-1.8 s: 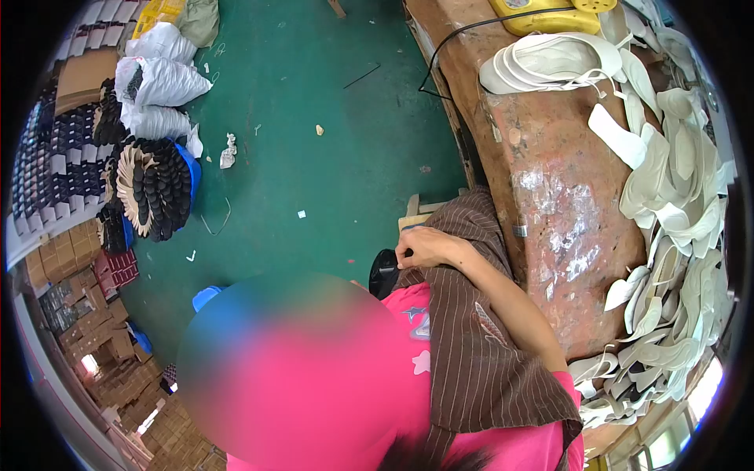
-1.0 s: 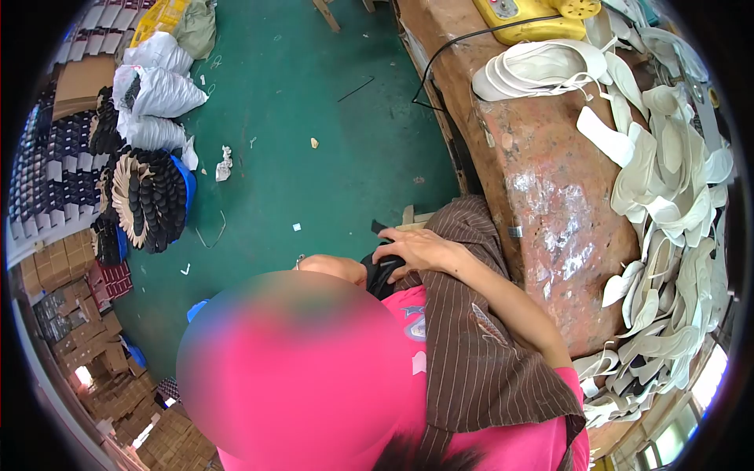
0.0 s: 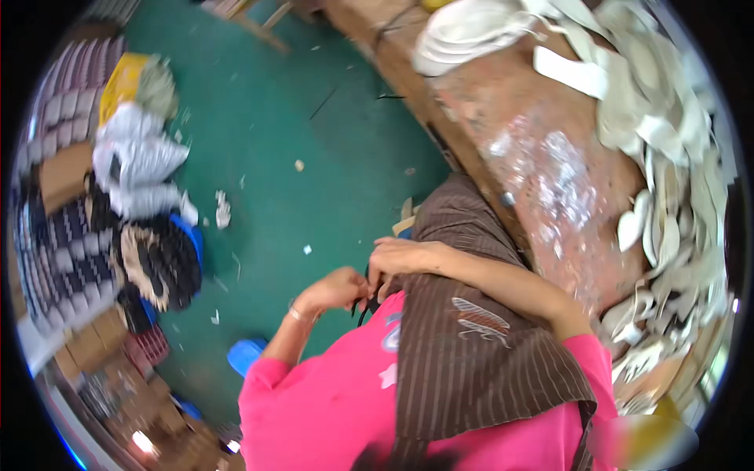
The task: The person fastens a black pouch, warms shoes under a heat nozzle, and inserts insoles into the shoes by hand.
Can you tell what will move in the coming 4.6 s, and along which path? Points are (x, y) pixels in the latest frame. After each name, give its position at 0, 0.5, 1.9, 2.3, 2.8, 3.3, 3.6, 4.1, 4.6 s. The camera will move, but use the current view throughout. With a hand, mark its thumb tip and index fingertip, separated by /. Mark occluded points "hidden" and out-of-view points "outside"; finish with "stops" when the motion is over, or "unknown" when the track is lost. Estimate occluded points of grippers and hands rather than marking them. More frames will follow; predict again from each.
white strapped shoe: hidden hidden (584, 294) (597, 95) outside outside (489, 0) stops
white insole: hidden hidden (633, 233) (633, 233) (633, 233) (633, 233) (631, 251) (606, 275) (606, 275)
left hand: (372, 290)/(366, 302) (371, 313)/(374, 313) (586, 298)/(582, 274) (585, 97)/(582, 71) (435, 15)/outside (429, 12)/outside (593, 137)/(611, 119) (356, 227)/(357, 224) (360, 259)/(358, 255)
right hand: (380, 302)/(374, 293) (382, 291)/(374, 288) (577, 320)/(588, 315) (591, 262)/(614, 242) (577, 255)/(583, 243) (632, 250)/(635, 252) (638, 263)/(637, 248) (571, 325)/(572, 323) (512, 311)/(512, 311)

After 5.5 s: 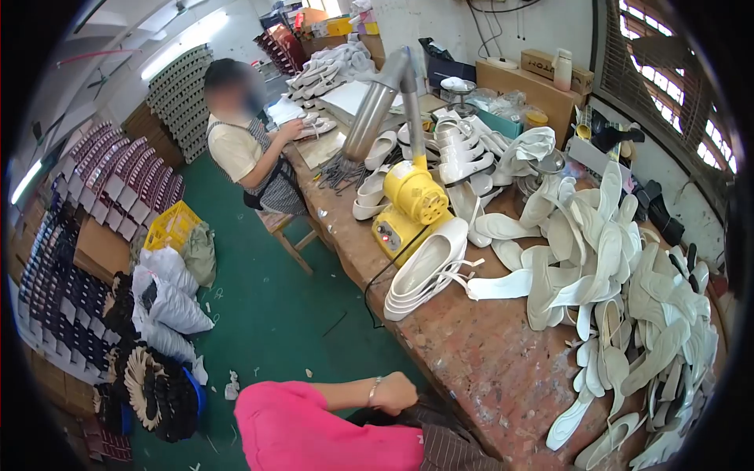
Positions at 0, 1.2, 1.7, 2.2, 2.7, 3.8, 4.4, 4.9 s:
black mesh pouch: (395, 416) (486, 419) (481, 412) (472, 407) (467, 407) (441, 417) (433, 415) (446, 414)
left hand: (396, 404)/(395, 403) (452, 415)/(469, 402) (444, 415)/(455, 409) (441, 410)/(447, 402) (448, 413)/(454, 401) (432, 399)/(434, 404) (453, 397)/(461, 396) (452, 397)/(458, 399)
right hand: (501, 452)/(502, 449) (508, 458)/(513, 456) (499, 440)/(507, 431) (474, 440)/(480, 431) (467, 427)/(479, 428) (470, 436)/(483, 427) (467, 432)/(474, 423) (487, 429)/(490, 422)

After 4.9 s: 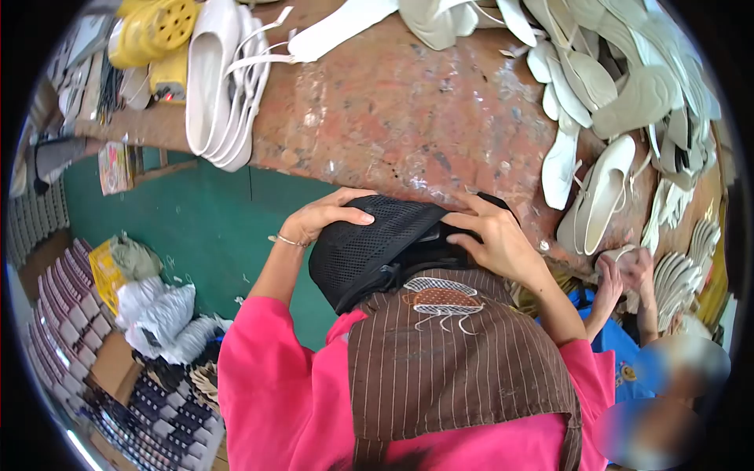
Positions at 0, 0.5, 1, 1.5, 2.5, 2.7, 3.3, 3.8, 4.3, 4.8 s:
black mesh pouch: (383, 245) (387, 223) (386, 215) (392, 229) (399, 216) (401, 213) (311, 337) (362, 286) (407, 239) (413, 239)
left hand: (373, 220)/(388, 206) (368, 265)/(384, 218) (369, 254)/(373, 230) (369, 219)/(364, 182) (687, 248)/(697, 213) (687, 305)/(701, 271) (643, 333)/(651, 326) (681, 299)/(684, 291) (379, 263)/(366, 241) (375, 278)/(375, 266)
right hand: (454, 235)/(453, 223) (425, 252)/(424, 235) (415, 254)/(415, 244) (411, 282)/(414, 275) (348, 228)/(330, 210) (363, 219)/(349, 203) (332, 330)/(325, 318) (432, 230)/(424, 217) (475, 261)/(470, 255) (486, 290)/(474, 279)

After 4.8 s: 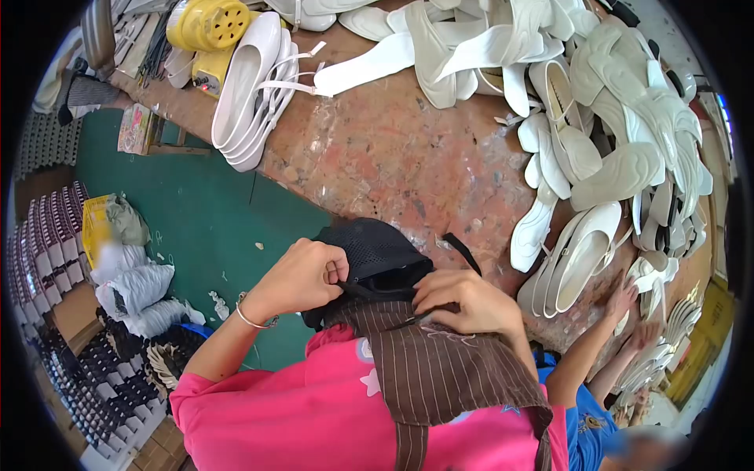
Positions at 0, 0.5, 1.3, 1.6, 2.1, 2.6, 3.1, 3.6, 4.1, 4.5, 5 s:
black mesh pouch: (371, 265) (356, 248) (352, 268) (353, 263) (368, 255) (370, 249) (358, 258) (363, 255) (378, 259) (367, 251) (352, 257)
left hand: (332, 290)/(335, 281) (337, 286)/(332, 276) (315, 297)/(318, 290) (316, 288)/(312, 273) (350, 274)/(349, 254) (349, 274)/(345, 259) (330, 295)/(327, 280) (357, 275)/(352, 265) (382, 263)/(380, 256) (358, 271)/(363, 252) (324, 284)/(323, 273)
right hand: (426, 323)/(417, 311) (351, 294)/(358, 271) (380, 299)/(385, 291) (389, 300)/(389, 287) (382, 292)/(394, 290) (366, 286)/(377, 281) (379, 290)/(394, 290) (381, 283)/(394, 279) (409, 280)/(403, 266) (381, 266)/(387, 263) (384, 286)/(387, 283)

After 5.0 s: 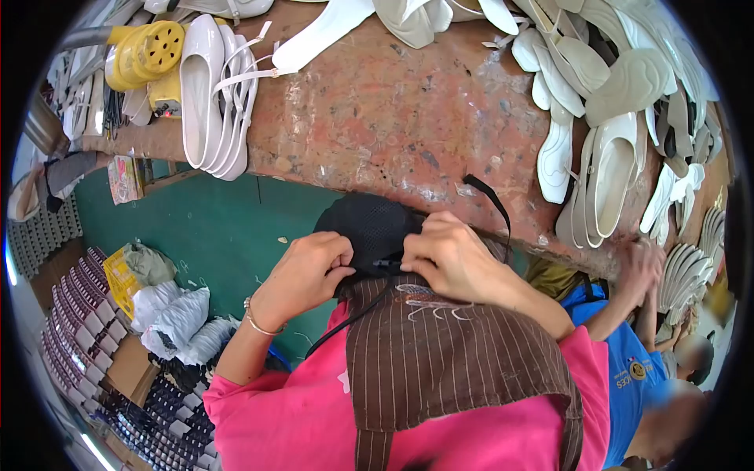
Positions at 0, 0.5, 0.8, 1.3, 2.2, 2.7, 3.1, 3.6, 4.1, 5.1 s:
black mesh pouch: (370, 235) (359, 245) (370, 233) (376, 224) (363, 222) (355, 221) (370, 223) (368, 237) (342, 267) hidden
left hand: (348, 272)/(343, 262) (335, 286)/(328, 279) (351, 259)/(353, 229) (372, 256)/(382, 232) (372, 255)/(367, 233) (372, 250)/(367, 224) (373, 251)/(374, 230) (354, 266)/(351, 255) (328, 296)/(326, 286) (323, 300)/(320, 300)
right hand: (412, 258)/(415, 255) (402, 271)/(405, 270) (416, 249)/(416, 242) (399, 285)/(390, 270) (405, 255)/(402, 247) (385, 232)/(383, 217) (427, 249)/(437, 242) (438, 262)/(439, 249) (525, 304)/(527, 300) (486, 286)/(498, 282)

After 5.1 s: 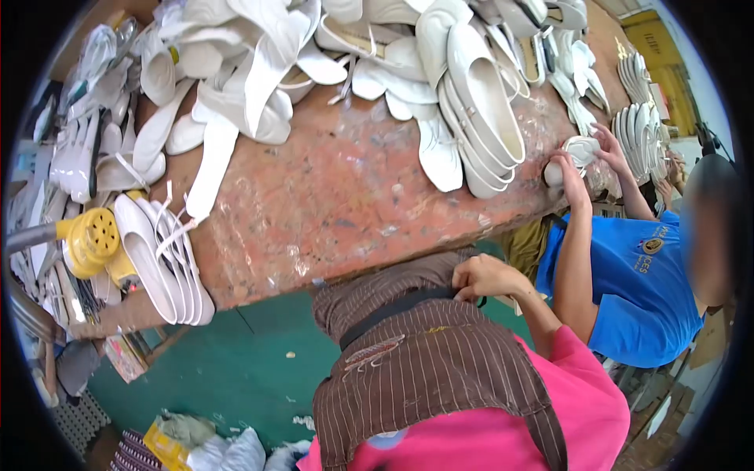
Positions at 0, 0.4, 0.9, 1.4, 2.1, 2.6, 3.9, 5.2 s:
stack of white shoes: (481, 115) (479, 113) (494, 121) (463, 140) (149, 238) (159, 396) (90, 349) (73, 273)
left hand: (343, 385)/(341, 385) (311, 320)/(313, 317) (427, 246)/(436, 236) (443, 226)/(424, 182) (211, 361)/(203, 286) (176, 397)/(171, 371) (99, 347)/(95, 331) (158, 287)/(170, 277)
right hand: (457, 291)/(466, 281) (494, 163)/(512, 149) (483, 184)/(507, 179) (489, 250)/(521, 230) (264, 328)/(253, 327) (254, 348)/(227, 355) (300, 216)/(290, 219) (253, 278)/(245, 276)

